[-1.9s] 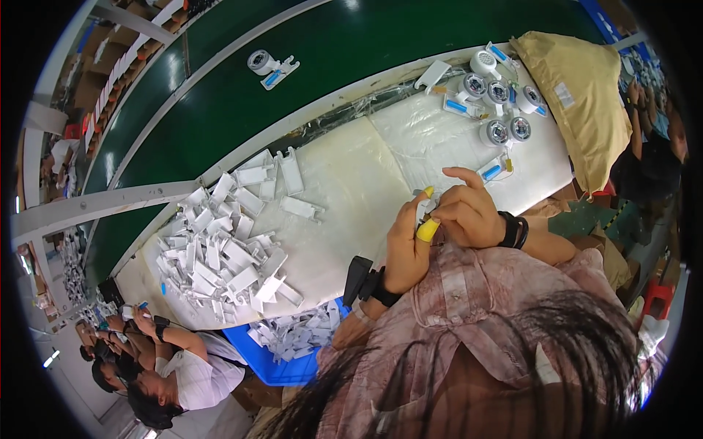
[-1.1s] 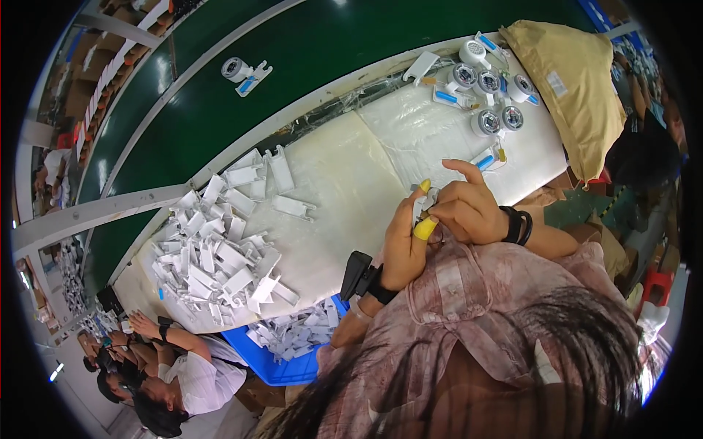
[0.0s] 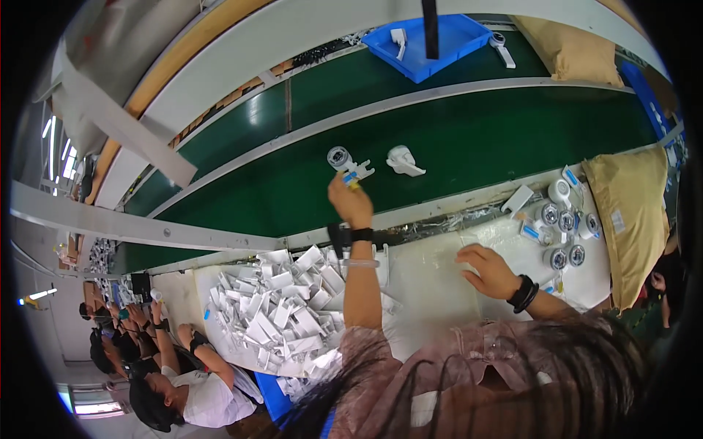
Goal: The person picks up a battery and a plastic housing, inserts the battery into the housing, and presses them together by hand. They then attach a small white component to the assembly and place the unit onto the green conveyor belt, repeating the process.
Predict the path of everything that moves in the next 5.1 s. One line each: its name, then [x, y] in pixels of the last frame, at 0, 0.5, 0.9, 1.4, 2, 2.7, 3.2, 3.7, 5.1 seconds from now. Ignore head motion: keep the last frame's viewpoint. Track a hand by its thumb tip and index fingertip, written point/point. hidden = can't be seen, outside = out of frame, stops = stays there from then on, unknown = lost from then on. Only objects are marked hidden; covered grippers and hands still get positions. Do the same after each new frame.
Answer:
white mini fan assembly with blue battery: [346, 165] [339, 166] [339, 174] [324, 178] [466, 283] [512, 294] [536, 310] stops
left hand: [357, 182]/[340, 174] [358, 185]/[344, 173] [349, 194]/[332, 189] [334, 191]/[327, 186] [462, 284]/[468, 272] [485, 296]/[488, 271] [503, 313]/[512, 288] [506, 314]/[513, 289] [509, 304]/[514, 289]
right hand: [465, 273]/[461, 260] [459, 291]/[455, 284] [461, 298]/[459, 294] [470, 309]/[468, 305] [474, 285]/[469, 277] [513, 297]/[518, 292] [521, 310]/[527, 308] stops

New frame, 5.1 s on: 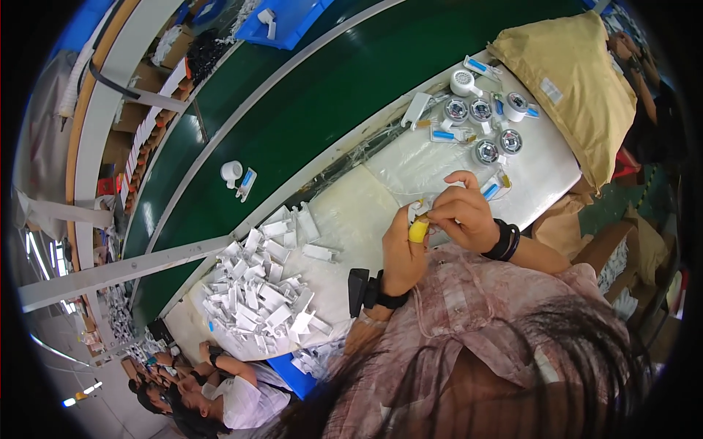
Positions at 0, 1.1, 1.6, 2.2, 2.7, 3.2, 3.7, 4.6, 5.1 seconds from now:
white mini fan assembly with blue battery: [420, 214] [208, 210] stops
white mini fan assembly with blue battery: [453, 111] [426, 129] [410, 214] [406, 224] [412, 216] [414, 216] [415, 216] [417, 222] [420, 223]
left hand: [417, 218]/[420, 201] [373, 182]/[356, 157] [410, 218]/[407, 194] [407, 214]/[403, 203] [422, 227]/[408, 201] [422, 230]/[408, 202] [422, 229]/[408, 201] [420, 234]/[417, 210] [423, 233]/[419, 212]
right hand: [434, 220]/[434, 216] [425, 135]/[430, 131] [428, 214]/[428, 218] [433, 202]/[437, 198] [430, 222]/[430, 219] [429, 224]/[427, 222] [429, 224]/[427, 221] [431, 227]/[429, 224] [434, 230]/[433, 227]

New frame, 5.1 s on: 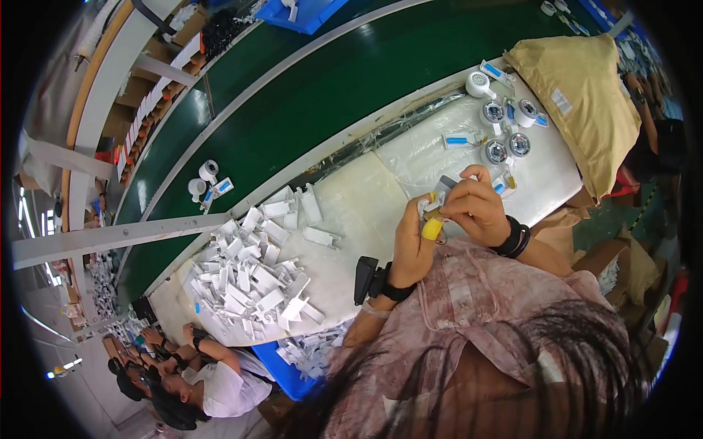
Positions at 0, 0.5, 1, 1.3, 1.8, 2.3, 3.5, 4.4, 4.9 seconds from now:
white mini fan assembly with blue battery: [434, 206] [433, 207] [421, 185] [331, 121] [244, 153] stops
white mini fan assembly with blue battery: [480, 130] [480, 130] [480, 130] [482, 130] [467, 137] [463, 172] [416, 202] [430, 208] [430, 207]
left hand: [435, 218]/[432, 197] [434, 218]/[432, 197] [399, 197]/[405, 185] [295, 156]/[289, 145] [432, 165]/[432, 138] [433, 206]/[442, 191] [410, 209]/[409, 192] [430, 225]/[426, 195] [429, 228]/[426, 202]
right hand: [446, 216]/[446, 211] [448, 217]/[448, 214] [440, 196]/[440, 190] [476, 148]/[475, 139] [469, 163]/[470, 157] [451, 191]/[453, 186] [440, 208]/[444, 201] [443, 216]/[441, 212] [442, 213]/[440, 210]

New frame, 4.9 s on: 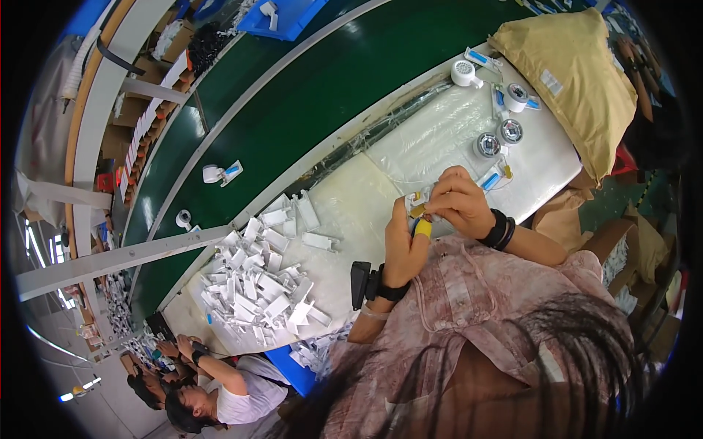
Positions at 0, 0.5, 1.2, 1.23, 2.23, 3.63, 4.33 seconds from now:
white mini fan assembly with blue battery: [418, 206] [425, 205] [427, 208] [427, 208] [426, 210] [434, 220] [433, 229]
left hand: [421, 226]/[418, 200] [427, 216]/[421, 194] [428, 222]/[423, 195] [428, 222]/[423, 195] [427, 225]/[423, 199] [433, 233]/[429, 211] [428, 219]/[437, 204]
right hand: [434, 210]/[430, 207] [434, 216]/[435, 207] [437, 219]/[440, 212] [437, 219]/[440, 212] [438, 220]/[435, 212] [440, 225]/[428, 192] [441, 215]/[424, 193]

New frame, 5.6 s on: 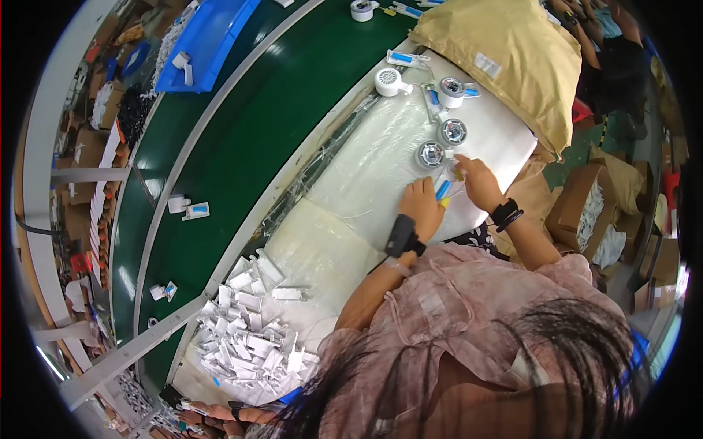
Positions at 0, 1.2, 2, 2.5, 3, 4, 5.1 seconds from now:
white mini fan assembly with blue battery: [440, 177] [384, 249] [383, 250] [387, 253] [388, 253] [389, 253] [218, 209]
left hand: [440, 197]/[434, 180] [374, 236]/[379, 228] [390, 262]/[376, 235] [396, 262]/[381, 238] [396, 264]/[381, 239] [392, 259]/[383, 237] [202, 211]/[209, 205]
right hand: [467, 174]/[457, 156] [406, 225]/[402, 217] [403, 253]/[398, 252] [404, 258]/[398, 255] [404, 255]/[400, 256] [404, 254]/[400, 254] [439, 97]/[434, 75]

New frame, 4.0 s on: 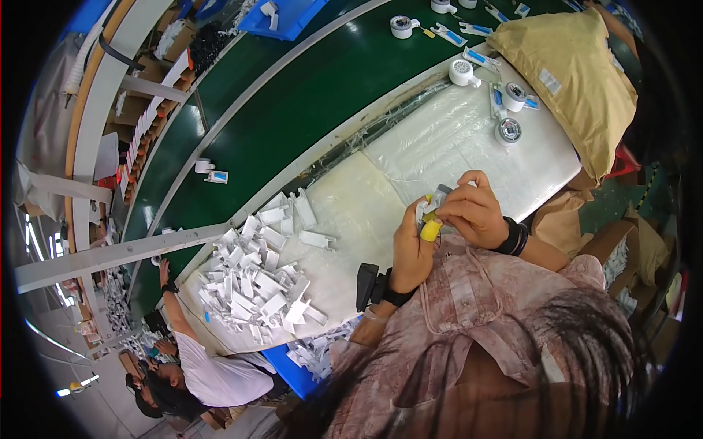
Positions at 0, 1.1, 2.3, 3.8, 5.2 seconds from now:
white mini fan assembly with blue battery: [431, 210] [268, 147] [240, 159] stops
white mini fan assembly with blue battery: [413, 27] [413, 27] [390, 85] [357, 162] [372, 157]
left hand: [430, 221]/[426, 198] [252, 144]/[260, 142] [391, 117]/[396, 115] [382, 189]/[381, 173] [402, 193]/[395, 173]
right hand: [443, 217]/[441, 212] [500, 97]/[499, 77] [401, 136]/[409, 112] [406, 173]/[406, 167] [411, 187]/[407, 179]

